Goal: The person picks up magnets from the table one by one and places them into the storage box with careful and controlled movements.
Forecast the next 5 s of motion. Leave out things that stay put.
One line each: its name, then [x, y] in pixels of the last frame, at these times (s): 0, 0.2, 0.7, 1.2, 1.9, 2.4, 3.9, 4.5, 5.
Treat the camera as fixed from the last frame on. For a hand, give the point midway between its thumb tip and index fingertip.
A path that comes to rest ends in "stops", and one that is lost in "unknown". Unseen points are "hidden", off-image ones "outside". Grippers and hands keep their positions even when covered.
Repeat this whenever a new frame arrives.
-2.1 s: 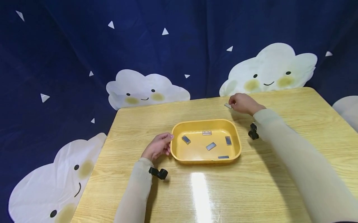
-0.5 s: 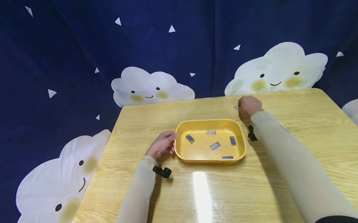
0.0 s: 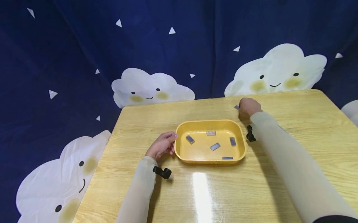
small silver rectangular magnet: [237, 108] [238, 108] [238, 110] [238, 107] [235, 105] [228, 107] [207, 120] [194, 131] [189, 136]
right hand: [241, 111] [242, 111] [241, 110] [243, 108] [240, 107] [233, 107] [212, 121] [198, 130] [194, 133]

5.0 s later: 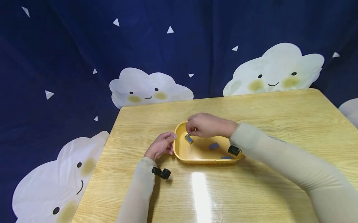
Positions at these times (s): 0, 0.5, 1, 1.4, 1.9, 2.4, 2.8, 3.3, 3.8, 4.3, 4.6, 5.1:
small silver rectangular magnet: [188, 136] [188, 140] [191, 146] [195, 147] [197, 148] [191, 144] stops
right hand: [193, 133] [191, 139] [194, 145] [197, 145] [197, 145] [197, 141] [197, 140] [198, 135] [204, 125] [214, 117] [231, 111] [258, 125]

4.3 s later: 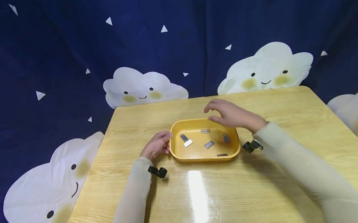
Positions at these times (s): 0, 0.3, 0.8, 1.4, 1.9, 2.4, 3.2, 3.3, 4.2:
small silver rectangular magnet: [188, 143] [188, 143] [188, 143] [188, 143] [189, 141] [191, 135] [194, 123] [195, 121] [196, 108]
yellow plastic storage box: [205, 140] [205, 140] [205, 140] [205, 139] [206, 137] [207, 131] [209, 118] [210, 116] [211, 105]
left hand: [175, 137] [174, 137] [173, 137] [174, 137] [175, 135] [178, 129] [182, 116] [182, 114] [185, 103]
right hand: [209, 115] [225, 109] [252, 122] [254, 134] [255, 134] [257, 134] [255, 137] [255, 136] [256, 139]

